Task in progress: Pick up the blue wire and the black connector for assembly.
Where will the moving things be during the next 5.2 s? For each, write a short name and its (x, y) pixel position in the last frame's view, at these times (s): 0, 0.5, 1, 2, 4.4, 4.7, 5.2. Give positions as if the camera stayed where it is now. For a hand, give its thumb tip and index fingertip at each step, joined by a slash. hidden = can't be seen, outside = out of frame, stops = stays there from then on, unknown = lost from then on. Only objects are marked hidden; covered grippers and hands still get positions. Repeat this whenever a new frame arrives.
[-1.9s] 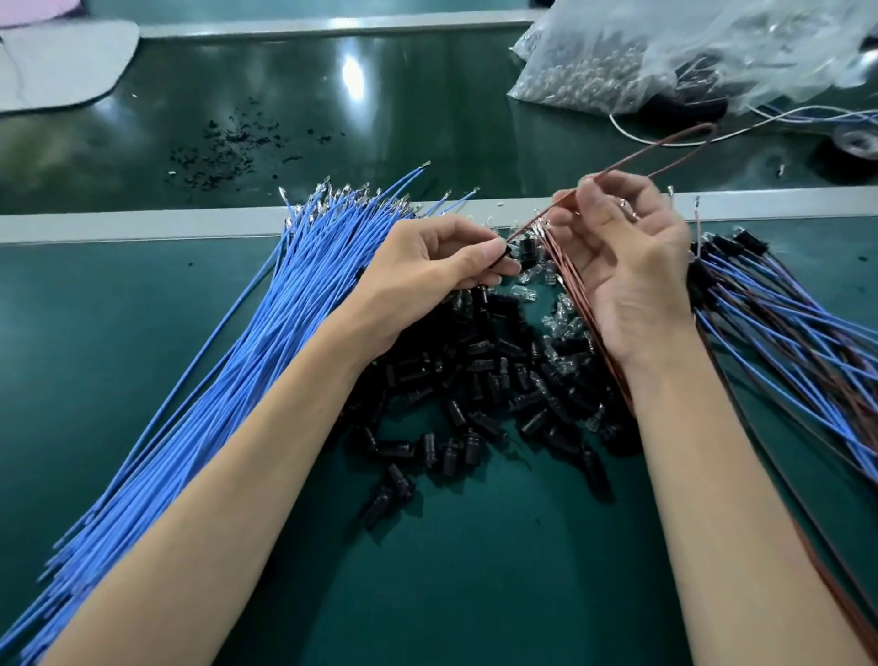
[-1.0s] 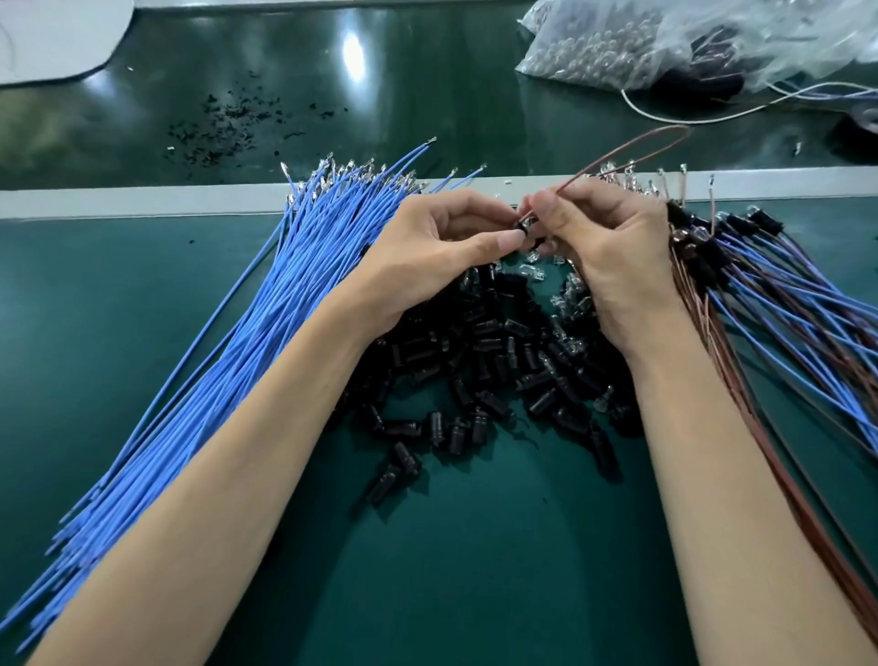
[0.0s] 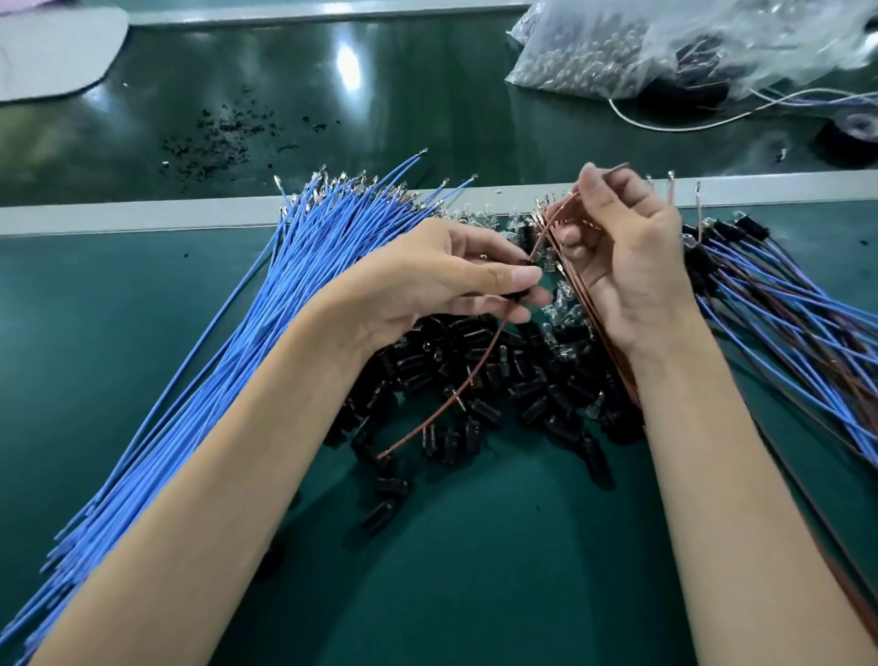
brown wire: (542, 236) (535, 338) (509, 340) (500, 345) (538, 453) (536, 450) (535, 440)
black connector: (523, 279) (532, 279) (483, 216) (438, 189) hidden (479, 248) (475, 223)
blue wire: hidden hidden hidden hidden (447, 202) (490, 213) (528, 72)
left hand: (537, 278)/(538, 273) (544, 263)/(547, 272) (490, 192)/(490, 199) (441, 168)/(447, 181) (511, 246)/(503, 240) (501, 245)/(496, 243) (488, 225)/(458, 184)
right hand: (577, 172)/(580, 191) (552, 198)/(560, 211) (499, 232)/(495, 253) (535, 209)/(528, 201) (424, 232)/(434, 183) (485, 190)/(500, 223) (588, 89)/(571, 75)

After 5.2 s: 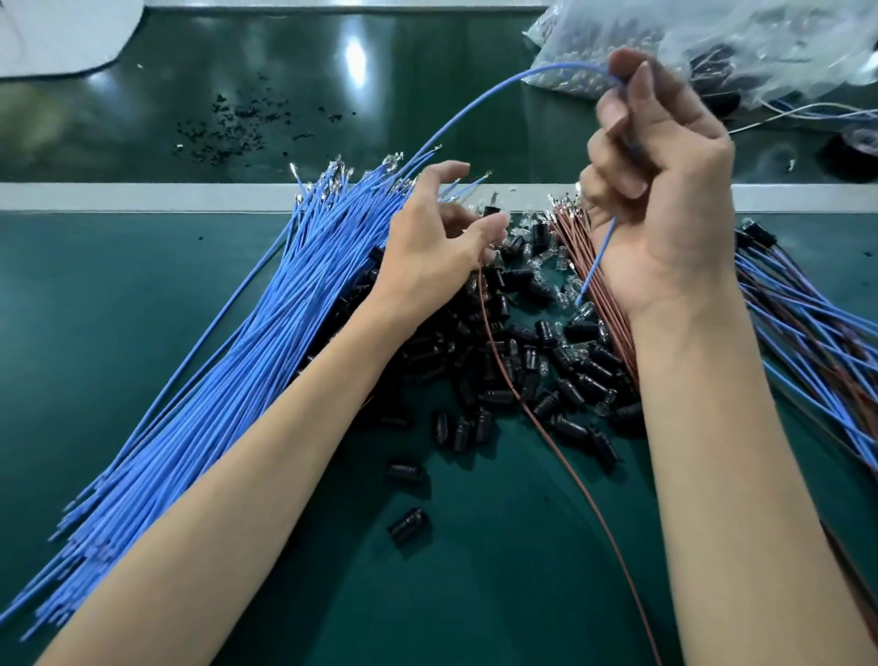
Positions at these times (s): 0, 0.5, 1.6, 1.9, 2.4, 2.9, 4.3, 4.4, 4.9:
brown wire: (540, 431) (548, 401) (540, 446) (539, 446) (531, 422) (518, 413) (513, 413) stops
black connector: (490, 216) (452, 191) (502, 243) (509, 245) (507, 242) (503, 235) (512, 243) (511, 236) (506, 235)
blue wire: (556, 66) (608, 100) (585, 208) (580, 213) (587, 151) (590, 129) (641, 80) (649, 87) (615, 102)
left hand: (503, 218)/(475, 176) (455, 184)/(377, 165) (517, 251)/(520, 224) (514, 264)/(501, 231) (512, 259)/(513, 241) (507, 249)/(508, 231) (515, 262)/(513, 242) (510, 257)/(514, 235) (511, 255)/(515, 229)
right hand: (613, 86)/(599, 70) (643, 158)/(643, 130) (498, 225)/(517, 228) (503, 227)/(508, 234) (553, 155)/(536, 171) (582, 146)/(575, 168) (543, 161)/(553, 163) (557, 155)/(563, 159) (510, 213)/(518, 207)

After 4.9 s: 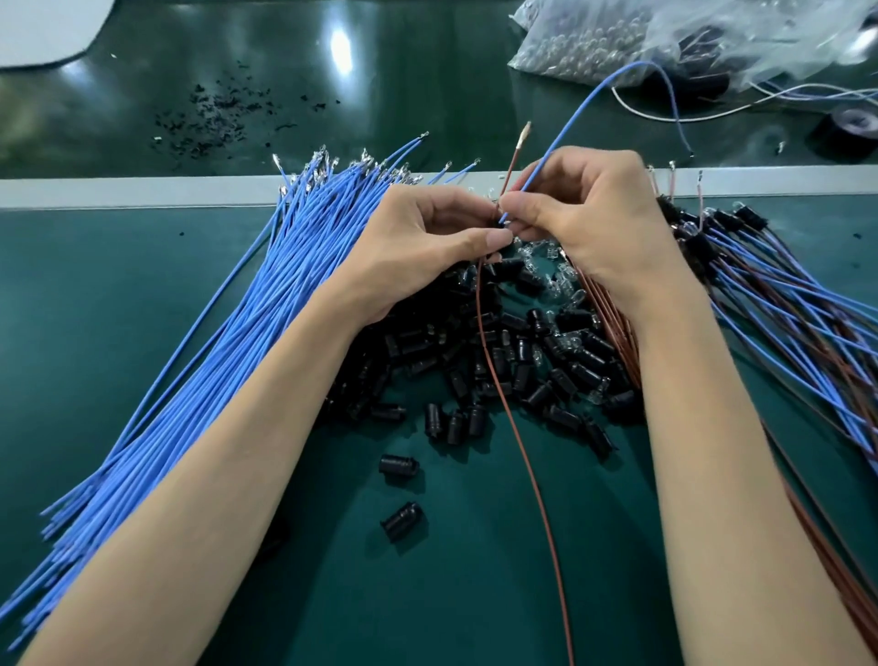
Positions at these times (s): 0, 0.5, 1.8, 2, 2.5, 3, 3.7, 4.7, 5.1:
brown wire: (503, 401) (502, 402) (499, 402) (500, 399) (498, 402) (501, 404) (499, 404) (487, 395) (443, 340)
black connector: (495, 225) (500, 228) (490, 224) (490, 225) (489, 228) (491, 226) (498, 227) (484, 210) (424, 155)
blue wire: (604, 85) (602, 95) (588, 74) (594, 81) (579, 78) (586, 103) (572, 125) (494, 175) (415, 287)
left hand: (500, 245)/(504, 219) (506, 244)/(500, 225) (494, 238)/(497, 220) (490, 236)/(498, 221) (489, 237)/(503, 215) (497, 238)/(497, 220) (510, 240)/(499, 218) (498, 181)/(494, 191) (430, 134)/(432, 146)
right hand: (499, 202)/(507, 196) (505, 205)/(513, 200) (504, 201)/(506, 195) (503, 199)/(505, 194) (494, 202)/(501, 201) (484, 216)/(493, 213) (529, 148)/(538, 168) (461, 276)/(470, 291) (416, 439)/(429, 443)

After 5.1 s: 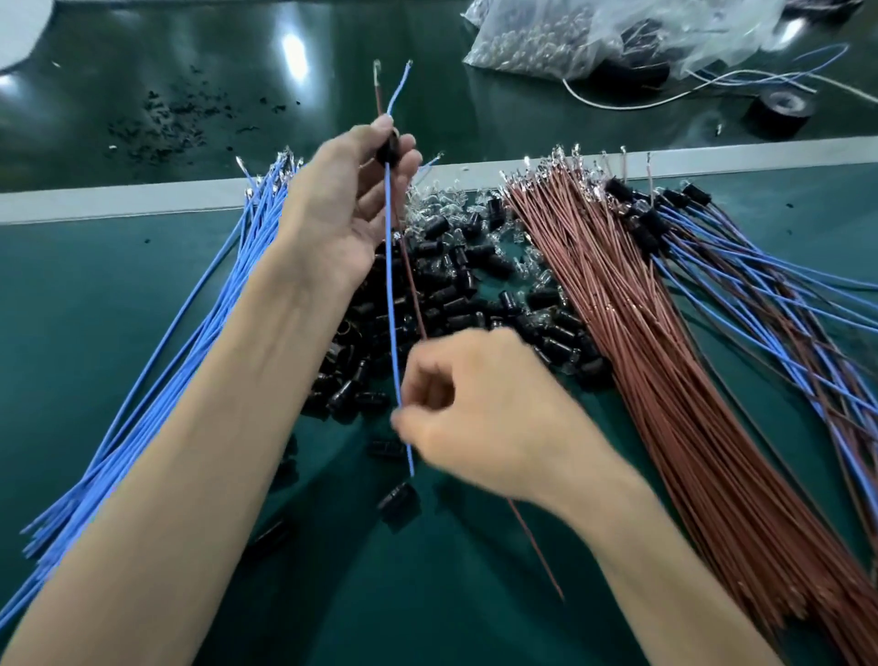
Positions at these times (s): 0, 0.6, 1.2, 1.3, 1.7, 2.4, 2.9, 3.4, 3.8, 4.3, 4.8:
brown wire: (421, 327) (301, 305) (285, 444) (286, 444) (285, 445) (284, 458) (286, 454) (289, 460) (286, 463) (284, 478) (284, 481)
black connector: (388, 148) (283, 87) (459, 249) hidden hidden hidden hidden hidden hidden hidden hidden
blue wire: (390, 275) (293, 367) (280, 431) (280, 430) (282, 425) (286, 431) (284, 448) (287, 454) (295, 413) (278, 471) (283, 468)
left hand: (393, 128)/(396, 138) (296, 59)/(288, 68) (480, 249)/(480, 257) (476, 245)/(475, 257) (478, 245)/(477, 252) (489, 239)/(487, 239) (485, 222)/(487, 246) (488, 226)/(499, 242) (485, 244)/(488, 249) (482, 236)/(483, 247) (491, 222)/(488, 235)
right hand: (402, 419)/(414, 421) (353, 512)/(384, 494) (506, 262)/(524, 256) (517, 238)/(532, 239) (503, 219)/(498, 208) (510, 218)/(497, 202) (483, 225)/(486, 203) (497, 223)/(498, 203) (492, 228)/(485, 212) (490, 231)/(483, 215) (499, 221)/(488, 210)

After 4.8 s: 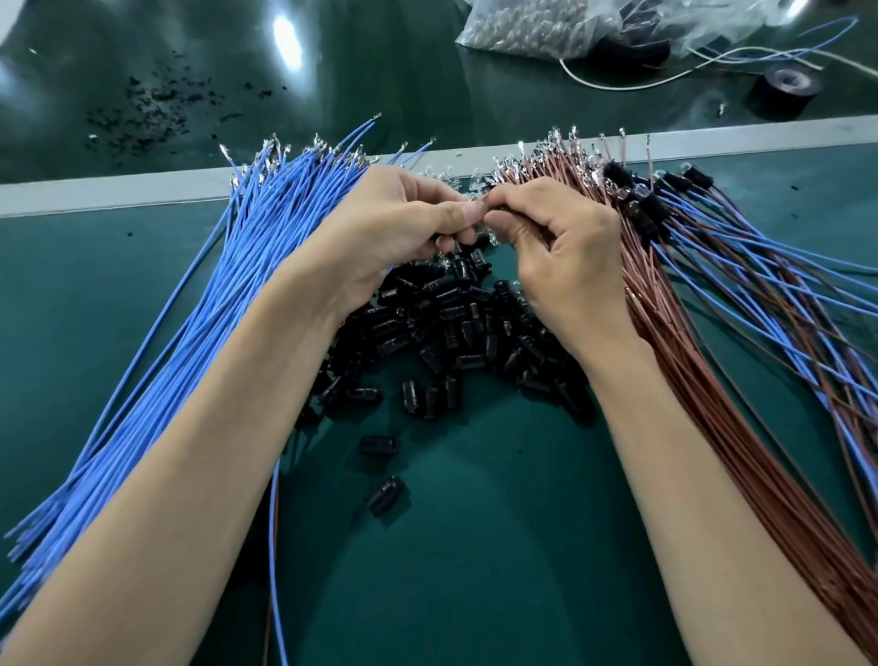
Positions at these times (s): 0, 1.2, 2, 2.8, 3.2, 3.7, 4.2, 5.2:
brown wire: (277, 481) (276, 443) (277, 446) (279, 473) (279, 470) (278, 484) (278, 496) (276, 494)
black connector: hidden (434, 229) (431, 230) (431, 234) (430, 232) (449, 229) (456, 233) (453, 244)
blue wire: (276, 467) (290, 406) (292, 406) (288, 417) (290, 417) (280, 457) (272, 496) (269, 497)
left hand: (487, 211)/(484, 224) (476, 219)/(480, 231) (480, 218)/(481, 236) (474, 223)/(478, 241) (475, 219)/(482, 237) (486, 192)/(493, 197) (492, 197)/(499, 215) (494, 210)/(492, 233)
right hand: (495, 209)/(483, 198) (491, 215)/(485, 177) (489, 217)/(504, 158) (497, 209)/(492, 187) (505, 199)/(494, 183) (507, 196)/(513, 174) (507, 196)/(505, 182) (499, 207)/(510, 178)

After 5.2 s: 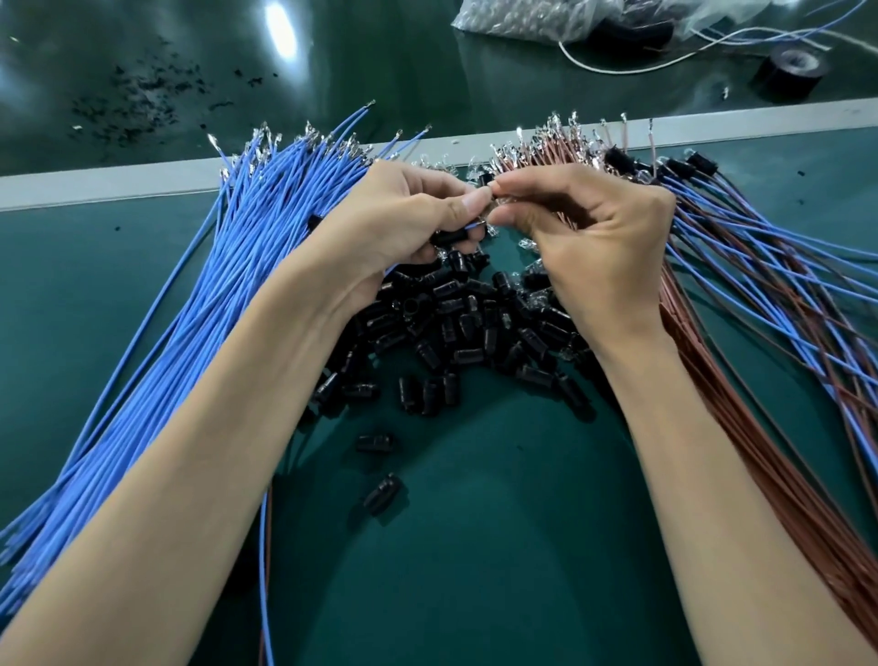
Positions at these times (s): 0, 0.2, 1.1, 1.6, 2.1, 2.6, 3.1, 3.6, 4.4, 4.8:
brown wire: (270, 494) (272, 502) (276, 498) (275, 446) (279, 396) (280, 403) (279, 409) (272, 441) (267, 483) (270, 529)
black connector: (450, 235) (452, 236) (446, 245) (436, 215) (460, 217) (480, 208) (484, 202) (482, 199) (491, 196) (496, 197)
blue wire: (263, 497) (265, 506) (273, 484) (282, 402) (280, 400) (282, 406) (286, 399) (279, 405) (263, 483) (264, 533)
left hand: (492, 199)/(490, 222) (497, 200)/(494, 219) (490, 213)/(484, 231) (470, 187)/(473, 200) (464, 239)/(458, 218) (482, 228)/(472, 237) (470, 208)/(478, 233) (476, 203)/(472, 219) (474, 194)/(472, 221) (476, 200)/(490, 217)
right hand: (497, 195)/(509, 165) (497, 202)/(506, 170) (495, 214)/(493, 181) (489, 206)/(487, 188) (487, 213)/(490, 193) (496, 211)/(503, 172) (497, 200)/(498, 165) (503, 200)/(499, 167) (496, 186)/(498, 167) (495, 173)/(496, 163)

